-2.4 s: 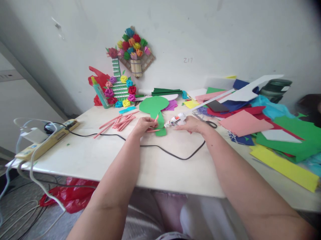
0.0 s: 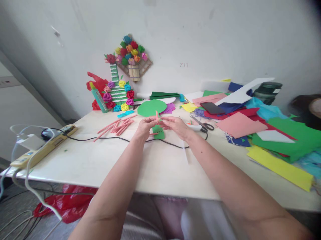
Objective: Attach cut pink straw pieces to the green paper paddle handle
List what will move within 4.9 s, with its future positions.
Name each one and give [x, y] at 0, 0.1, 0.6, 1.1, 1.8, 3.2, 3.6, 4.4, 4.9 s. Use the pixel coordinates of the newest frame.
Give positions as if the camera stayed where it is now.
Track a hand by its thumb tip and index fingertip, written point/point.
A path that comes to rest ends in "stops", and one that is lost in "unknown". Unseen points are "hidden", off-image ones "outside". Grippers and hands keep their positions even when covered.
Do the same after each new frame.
green and white paper paddle: [153, 111] [153, 111] [153, 111] [152, 111] [151, 100] stops
pink straw piece: [157, 116] [158, 116] [163, 122] [164, 121] [166, 127] [157, 133] stops
left hand: [159, 120]/[158, 121] [159, 120]/[160, 120] [148, 117]/[146, 120] [153, 121]/[151, 122] [153, 121]/[152, 119] stops
right hand: [162, 120]/[158, 119] [159, 122]/[156, 121] [164, 125]/[164, 126] [164, 125]/[163, 124] [167, 130]/[164, 128] [164, 132]/[163, 132] stops

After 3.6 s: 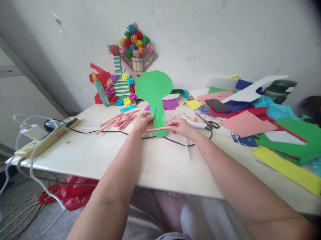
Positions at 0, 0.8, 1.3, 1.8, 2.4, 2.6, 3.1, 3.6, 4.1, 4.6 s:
green and white paper paddle: [154, 92] [155, 93] [156, 92] [156, 93] [147, 86] [140, 85] [142, 91] [141, 86] stops
pink straw piece: [160, 128] [160, 128] [160, 129] [160, 128] [163, 123] [164, 119] [168, 117] [169, 120] stops
left hand: [157, 116]/[154, 114] [157, 116]/[155, 114] [157, 117]/[155, 115] [158, 117]/[156, 114] [155, 113]/[152, 110] [154, 111]/[150, 109] [158, 111]/[155, 109] stops
right hand: [167, 127]/[167, 129] [166, 128]/[166, 128] [167, 129]/[166, 129] [166, 125]/[166, 125] [172, 115]/[172, 113] [173, 113]/[173, 115] stops

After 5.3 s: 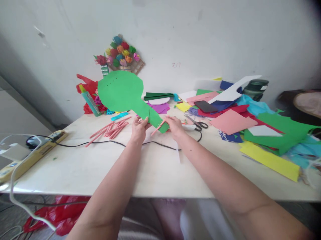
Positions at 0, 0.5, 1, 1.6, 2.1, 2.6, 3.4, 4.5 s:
green and white paper paddle: [126, 95] [121, 96] [123, 102] [113, 105] [116, 102] [118, 101] stops

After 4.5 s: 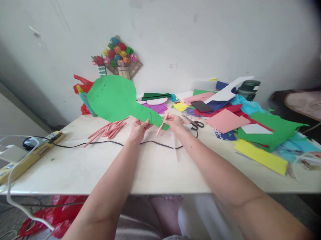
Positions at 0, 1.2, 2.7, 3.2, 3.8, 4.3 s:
green and white paper paddle: [118, 101] [124, 104] [123, 103] [123, 104] [126, 104] [130, 98]
pink straw piece: [162, 123] [161, 126] [159, 126] [159, 126] [154, 130] [152, 129]
left hand: [150, 121]/[146, 118] [148, 122]/[146, 119] [147, 122]/[145, 119] [146, 122]/[144, 119] [141, 123]/[141, 120] [135, 120]/[138, 120]
right hand: [163, 120]/[164, 118] [162, 121]/[162, 122] [162, 123]/[160, 123] [161, 121]/[161, 123] [157, 128]/[156, 130] [156, 133]/[155, 132]

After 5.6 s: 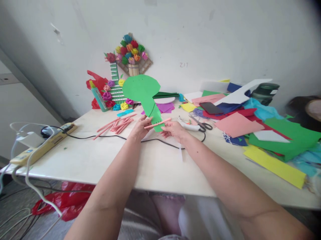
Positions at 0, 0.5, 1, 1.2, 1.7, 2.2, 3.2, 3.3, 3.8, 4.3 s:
green and white paper paddle: [143, 94] [138, 92] [136, 100] [137, 104] [135, 103] [134, 96] [126, 89] [126, 88] [123, 99] [107, 112]
pink straw piece: [158, 123] [156, 123] [155, 120] [154, 120] [152, 118] [156, 118] [158, 118] [160, 119] [160, 119] [154, 109]
black-handled scissors: [201, 125] [201, 125] [201, 125] [199, 123] [198, 118] [180, 111] [167, 114] [168, 113] [176, 111] [171, 116]
right hand: [162, 128]/[161, 129] [160, 128]/[160, 129] [200, 122]/[202, 120] [203, 128]/[205, 125] [200, 121]/[201, 120] [176, 116]/[178, 112] [164, 123]/[166, 116] [164, 122]/[168, 115] [166, 118]/[172, 112] [163, 118]/[166, 119]

